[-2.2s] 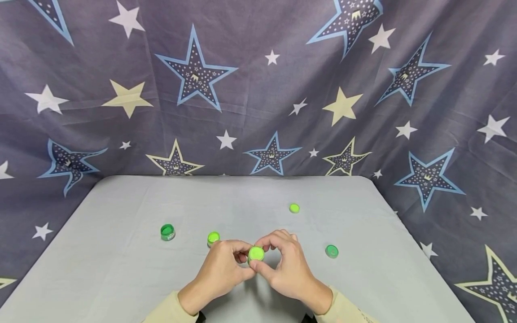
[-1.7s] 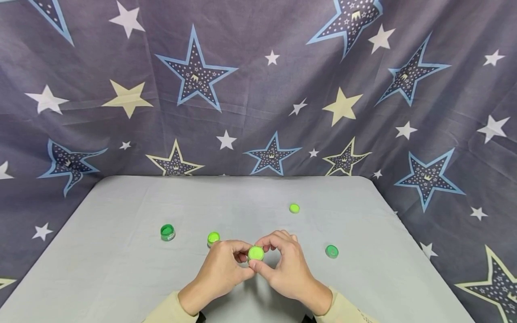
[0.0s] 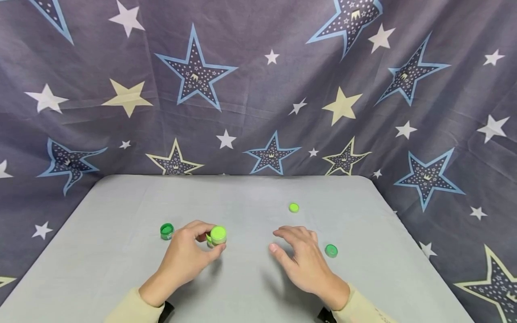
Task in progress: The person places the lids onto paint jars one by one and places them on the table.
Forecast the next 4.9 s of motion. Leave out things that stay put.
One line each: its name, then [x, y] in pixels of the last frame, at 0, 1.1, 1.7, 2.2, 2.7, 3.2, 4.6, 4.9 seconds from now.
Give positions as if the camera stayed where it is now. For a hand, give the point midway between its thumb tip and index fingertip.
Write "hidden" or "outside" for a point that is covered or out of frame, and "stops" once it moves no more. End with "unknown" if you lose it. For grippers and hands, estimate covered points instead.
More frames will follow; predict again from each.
lime green paint jar with lid: [218, 236] [165, 215] [137, 212] [126, 219] [126, 225] [128, 229] stops
left hand: [217, 238] [164, 215] [136, 213] [125, 219] [122, 227] [123, 226] [160, 227] [161, 228]
right hand: [265, 239] [289, 233] [297, 233] [300, 233] [302, 234] [303, 235] [312, 234] [314, 235]

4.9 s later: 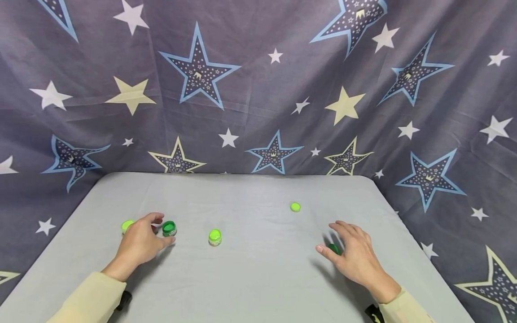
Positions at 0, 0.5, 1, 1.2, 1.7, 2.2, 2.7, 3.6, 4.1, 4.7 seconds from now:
dark green paint jar: [169, 229] [169, 229] [169, 228] [169, 228] [171, 229] [175, 229] [181, 230] [193, 234] [197, 236] [206, 238]
left hand: [164, 226] [164, 227] [165, 231] [165, 231] [168, 232] [172, 231] [179, 232] [190, 236] [195, 239] [204, 240]
right hand: [316, 235] [318, 236] [318, 238] [319, 239] [322, 240] [325, 245] stops

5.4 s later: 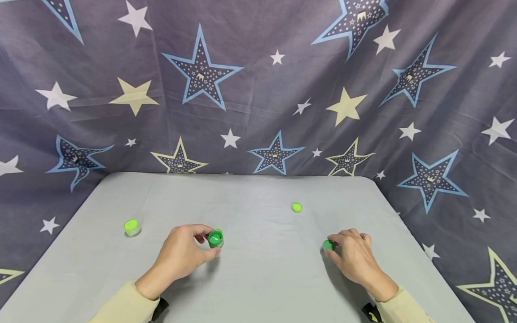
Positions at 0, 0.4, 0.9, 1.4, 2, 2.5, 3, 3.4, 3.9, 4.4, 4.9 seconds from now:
dark green paint jar: [216, 239] [220, 240] [227, 241] [232, 243] [236, 245] [239, 248] [243, 250] [248, 250] [254, 253] [258, 254] [259, 255]
dark green jar lid: [329, 246] [325, 245] [321, 244] [316, 243] [310, 242] [304, 242] [298, 241] [294, 241] [284, 244] [277, 246] [271, 249]
left hand: [214, 241] [219, 242] [225, 245] [230, 247] [234, 249] [236, 253] [241, 255] [245, 255] [251, 258] [254, 259] [257, 260]
right hand: [319, 243] [315, 244] [310, 243] [307, 242] [300, 241] [294, 241] [289, 241] [284, 241] [275, 243] [267, 246] [262, 249]

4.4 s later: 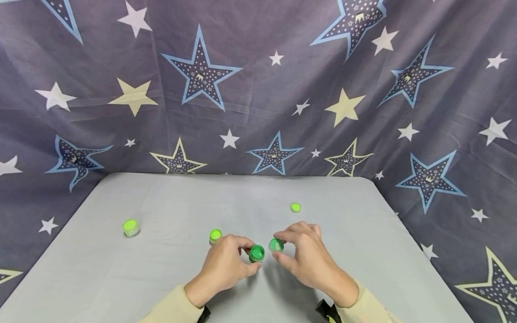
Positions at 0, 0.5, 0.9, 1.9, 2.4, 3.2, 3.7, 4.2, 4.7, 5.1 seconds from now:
dark green jar lid: [276, 246] [270, 249] [267, 252] [262, 254] [261, 255] [261, 254] stops
right hand: [266, 245] [261, 249] [257, 251] [251, 255] stops

